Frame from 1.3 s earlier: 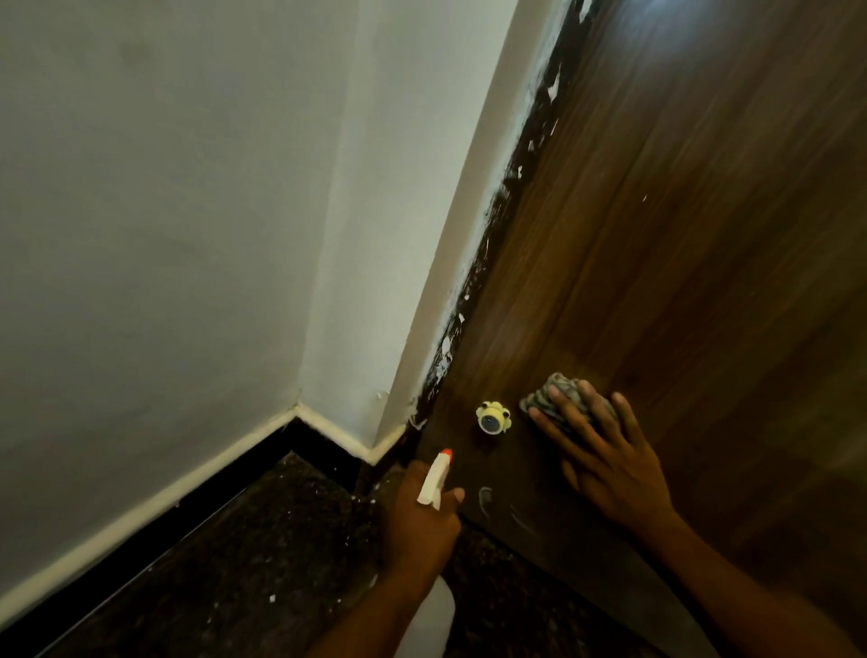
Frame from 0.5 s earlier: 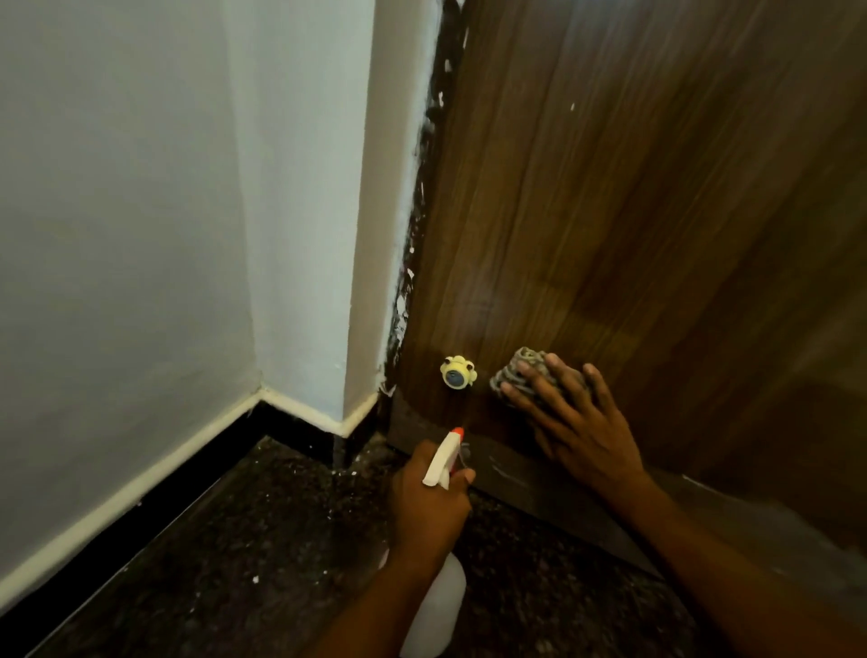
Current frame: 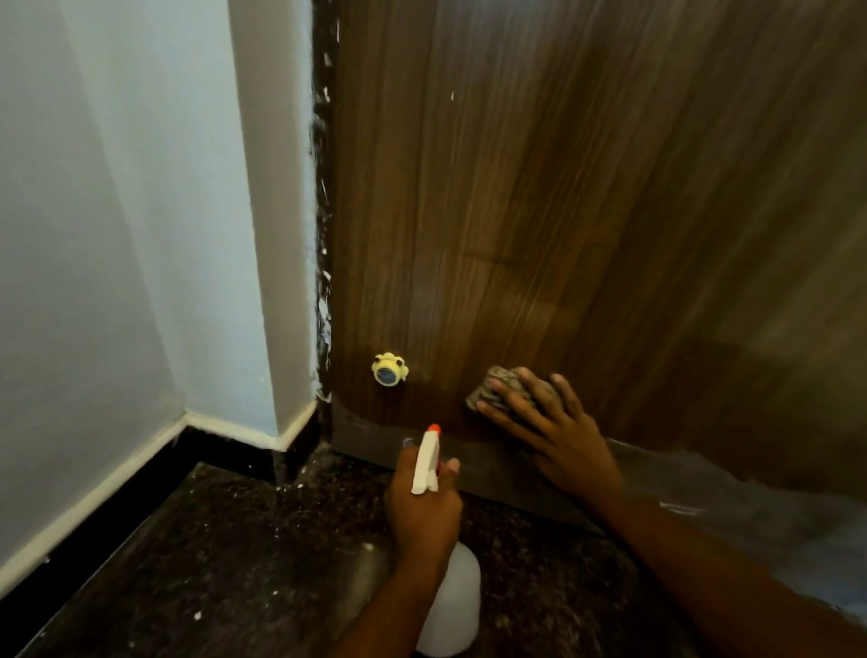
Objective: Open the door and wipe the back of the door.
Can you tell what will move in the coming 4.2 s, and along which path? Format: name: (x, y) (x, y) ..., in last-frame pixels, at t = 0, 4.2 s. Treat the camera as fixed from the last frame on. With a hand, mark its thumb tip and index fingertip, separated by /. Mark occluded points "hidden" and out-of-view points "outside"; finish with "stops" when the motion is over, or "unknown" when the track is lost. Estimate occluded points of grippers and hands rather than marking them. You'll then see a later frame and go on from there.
white spray bottle with red nozzle: (440, 543) (672, 651)
checkered cleaning cloth: (500, 391) (758, 533)
left hand: (456, 464)/(434, 439) (686, 579)/(699, 560)
right hand: (517, 431)/(483, 393) (734, 549)/(777, 522)

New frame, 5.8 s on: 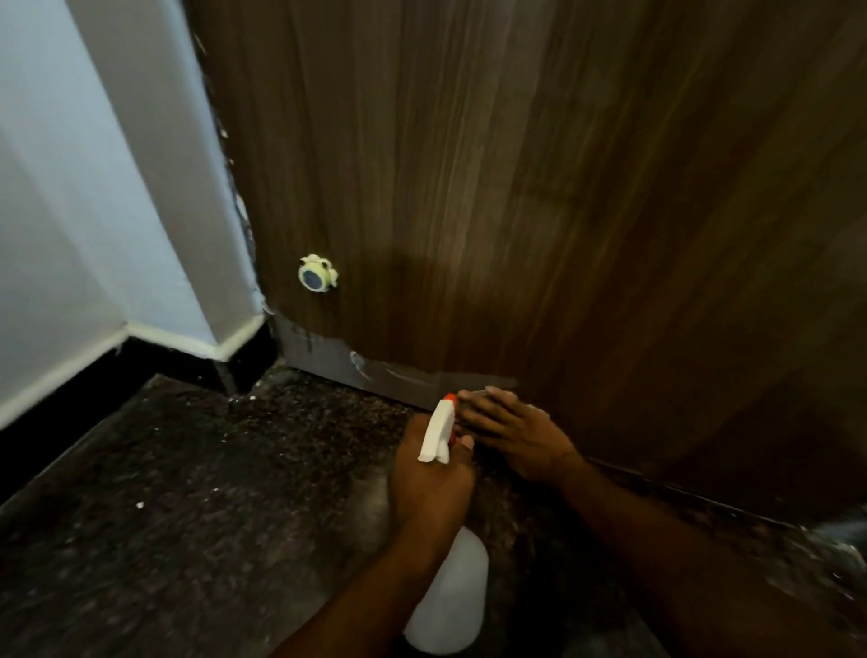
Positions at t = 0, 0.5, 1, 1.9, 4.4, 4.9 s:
white spray bottle with red nozzle: (444, 526) (452, 498) (366, 491) (330, 495) (360, 12) hidden
checkered cleaning cloth: (494, 404) (464, 399) (434, 394) (402, 377) outside hidden
left hand: (470, 432)/(443, 404) (477, 413)/(462, 385) (390, 401)/(373, 380) (343, 404)/(331, 386) outside unknown

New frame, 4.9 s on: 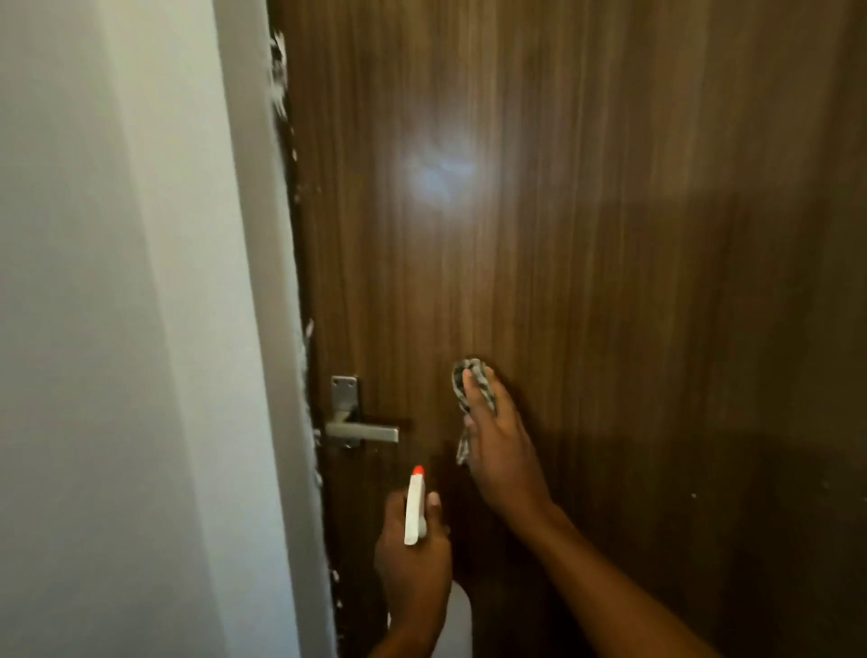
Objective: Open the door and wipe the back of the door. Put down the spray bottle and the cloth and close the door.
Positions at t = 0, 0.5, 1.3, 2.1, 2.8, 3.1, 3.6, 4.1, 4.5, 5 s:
white spray bottle with red nozzle: (425, 577) (187, 483) outside hidden hidden hidden hidden outside (670, 472) (654, 394)
checkered cleaning cloth: (470, 393) (350, 436) (298, 545) hidden hidden hidden hidden hidden (791, 575) (731, 464)
brown wooden door with metal handle: (583, 326) (558, 301) (586, 352) (797, 579) outside outside hidden hidden hidden hidden
left hand: (432, 490)/(421, 487) (249, 433)/(257, 423) (49, 536)/(54, 519) unknown
right hand: (468, 419)/(469, 368) (336, 426)/(361, 406) (288, 558)/(320, 501) unknown

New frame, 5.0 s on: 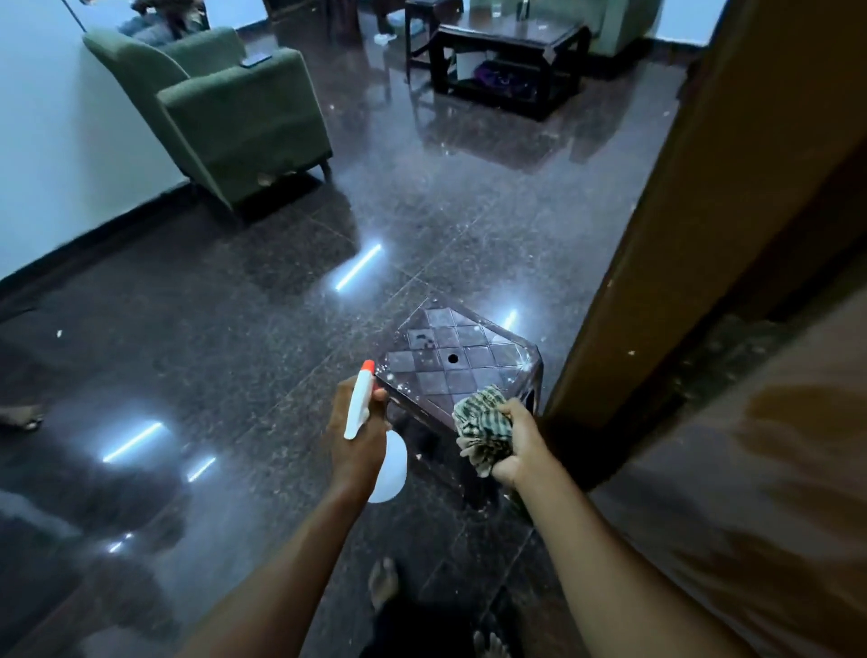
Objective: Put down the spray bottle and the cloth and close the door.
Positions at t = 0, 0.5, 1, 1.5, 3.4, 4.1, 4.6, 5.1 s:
white spray bottle with red nozzle: (373, 437) (406, 297) (419, 299) (413, 308) hidden hidden hidden hidden
checkered cleaning cloth: (482, 427) (465, 362) (469, 351) (465, 346) hidden hidden hidden hidden
brown wooden door with metal handle: (759, 509) (759, 509) (759, 509) (759, 509) outside hidden hidden hidden
left hand: (378, 402)/(376, 377) (421, 297)/(422, 284) (433, 312)/(425, 296) (460, 369)/(453, 361) unknown
right hand: (491, 408)/(476, 422) (479, 373)/(469, 379) (472, 379)/(485, 393) (490, 418)/(500, 418) unknown

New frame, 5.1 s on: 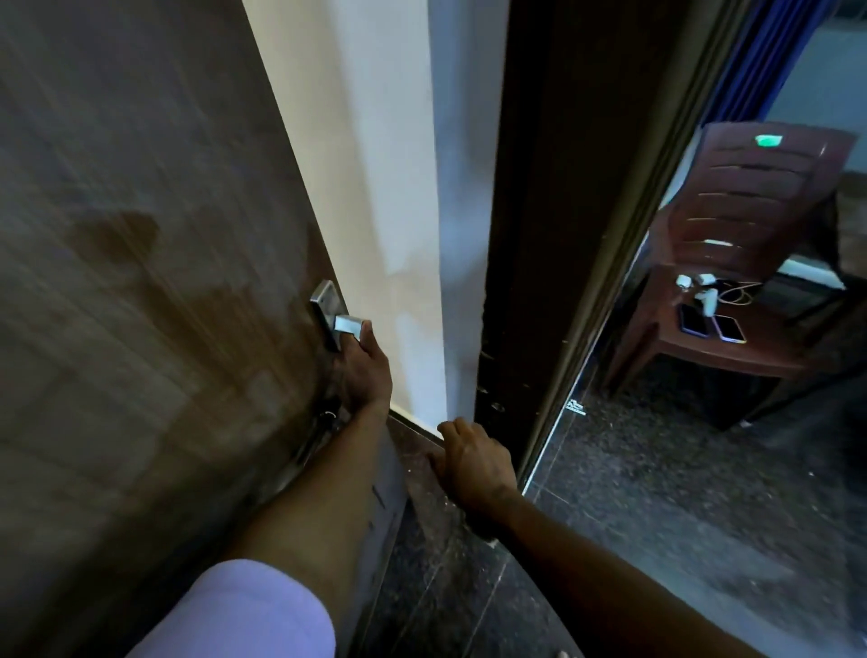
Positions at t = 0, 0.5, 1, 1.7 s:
brown wooden door with metal handle: (149, 312) (209, 333) (232, 345) (228, 351)
left hand: (367, 323)/(355, 335) (466, 365)/(450, 368) (505, 385)/(482, 384) (532, 395)/(501, 399)
right hand: (426, 444)/(440, 426) (536, 465)/(534, 468) (561, 466)/(556, 460) (566, 471)/(560, 460)

